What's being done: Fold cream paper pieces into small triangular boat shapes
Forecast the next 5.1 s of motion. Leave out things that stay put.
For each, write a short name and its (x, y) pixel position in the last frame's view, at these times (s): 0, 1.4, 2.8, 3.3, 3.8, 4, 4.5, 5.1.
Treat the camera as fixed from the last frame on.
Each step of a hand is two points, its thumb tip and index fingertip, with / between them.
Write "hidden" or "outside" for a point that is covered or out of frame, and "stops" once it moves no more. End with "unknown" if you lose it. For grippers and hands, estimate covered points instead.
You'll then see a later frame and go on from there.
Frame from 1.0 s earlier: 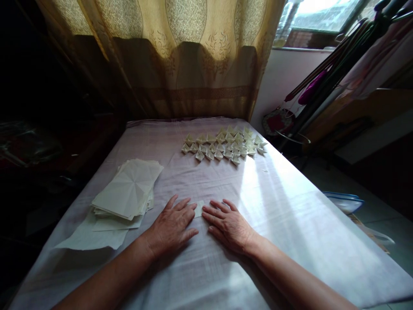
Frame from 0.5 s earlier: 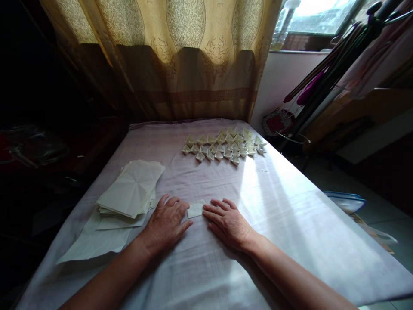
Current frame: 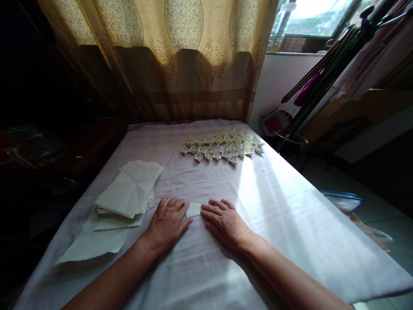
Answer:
small folded cream paper: (194, 209) (195, 207) (195, 206) (196, 205) (197, 203) stops
left hand: (190, 218)/(190, 206) (188, 214)/(190, 205) (189, 218)/(193, 215) (193, 218)/(193, 218) (192, 212)/(192, 210) (192, 212)/(192, 210) (192, 209)/(192, 207) (192, 209)/(192, 207)
right hand: (207, 223)/(199, 214) (207, 212)/(203, 203) (201, 212)/(197, 213) (204, 216)/(201, 215) (208, 215)/(203, 216) (208, 216)/(201, 216) stops

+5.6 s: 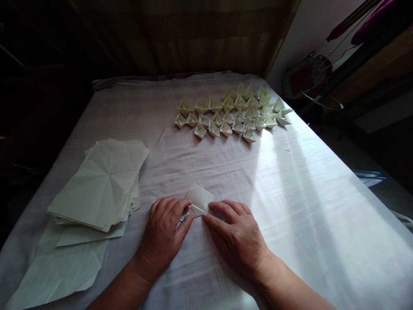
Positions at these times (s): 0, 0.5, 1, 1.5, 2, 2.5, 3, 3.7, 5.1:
left hand: (192, 213)/(192, 206) (193, 214)/(192, 207) (193, 213)/(192, 207) (192, 214)/(192, 207) (192, 213)/(192, 206) (191, 213)/(192, 208) (192, 215)/(197, 213) (189, 219)/(198, 210) (176, 232)/(189, 216)

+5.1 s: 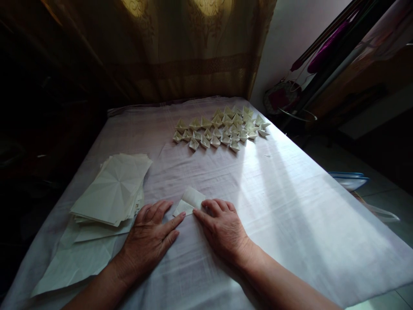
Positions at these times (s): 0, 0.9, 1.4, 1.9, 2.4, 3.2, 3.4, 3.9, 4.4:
small folded cream paper: (189, 202) (193, 199) (191, 210) (188, 215) (184, 212) (184, 211) (184, 211) (186, 198) (188, 196)
left hand: (174, 228)/(185, 214) (187, 211)/(184, 211) (178, 216)/(183, 214) (181, 235)/(190, 227) (180, 237)/(192, 226) (180, 235)/(193, 224) (181, 235)/(193, 224) (187, 222)/(196, 210) (178, 209)/(191, 202)
right hand: (200, 220)/(193, 211) (205, 219)/(194, 207) (199, 214)/(196, 213) (200, 218)/(199, 220) (194, 210)/(195, 213) (193, 208)/(194, 213) (193, 208)/(194, 213) (195, 196)/(196, 199) (194, 194)/(196, 196)

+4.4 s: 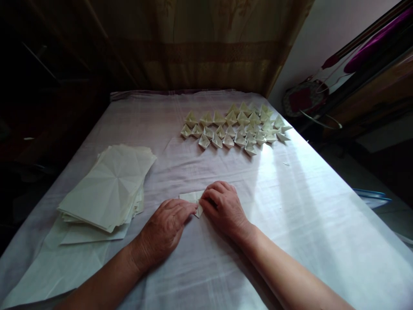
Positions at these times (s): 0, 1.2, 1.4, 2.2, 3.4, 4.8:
left hand: (182, 217)/(198, 211) (187, 223)/(203, 214) (188, 223)/(203, 215) (188, 221)/(204, 214) stops
right hand: (201, 199)/(202, 202) (203, 197)/(203, 200) (204, 196)/(202, 199) (203, 200)/(203, 200) (210, 197)/(207, 184) (203, 211)/(204, 188)

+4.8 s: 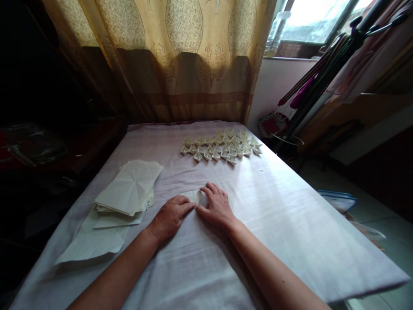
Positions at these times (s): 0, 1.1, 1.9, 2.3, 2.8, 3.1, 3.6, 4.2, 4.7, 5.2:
left hand: (187, 210)/(197, 207) (189, 208)/(198, 205) (185, 209)/(197, 204) (191, 213)/(198, 203) (194, 210)/(195, 207) (193, 206)/(194, 205) (187, 204)/(192, 202) (196, 214)/(193, 202) (188, 213)/(194, 205) (191, 212)/(193, 202)
right hand: (199, 206)/(199, 189) (201, 207)/(198, 191) (205, 205)/(200, 191) (206, 199)/(202, 189) (205, 199)/(203, 199) (206, 200)/(203, 202) (206, 204)/(201, 200) (205, 202)/(199, 200) (209, 197)/(200, 192) (208, 203)/(200, 200)

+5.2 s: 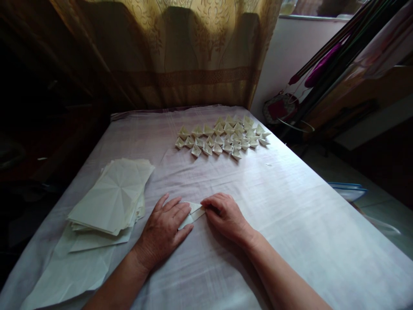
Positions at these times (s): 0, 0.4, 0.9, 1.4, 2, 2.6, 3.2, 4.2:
left hand: (190, 223)/(192, 210) (187, 218)/(189, 216) (185, 222)/(186, 219) (184, 220)/(191, 213) (183, 214)/(186, 213) (178, 214)/(182, 214) (179, 215)/(182, 215) (189, 208)/(192, 203)
right hand: (209, 210)/(200, 207) (208, 211)/(200, 207) (201, 209)/(197, 209) (199, 212)/(195, 211) (197, 207)/(198, 209) (201, 205)/(197, 205) (198, 206)/(197, 206) (207, 201)/(198, 202)

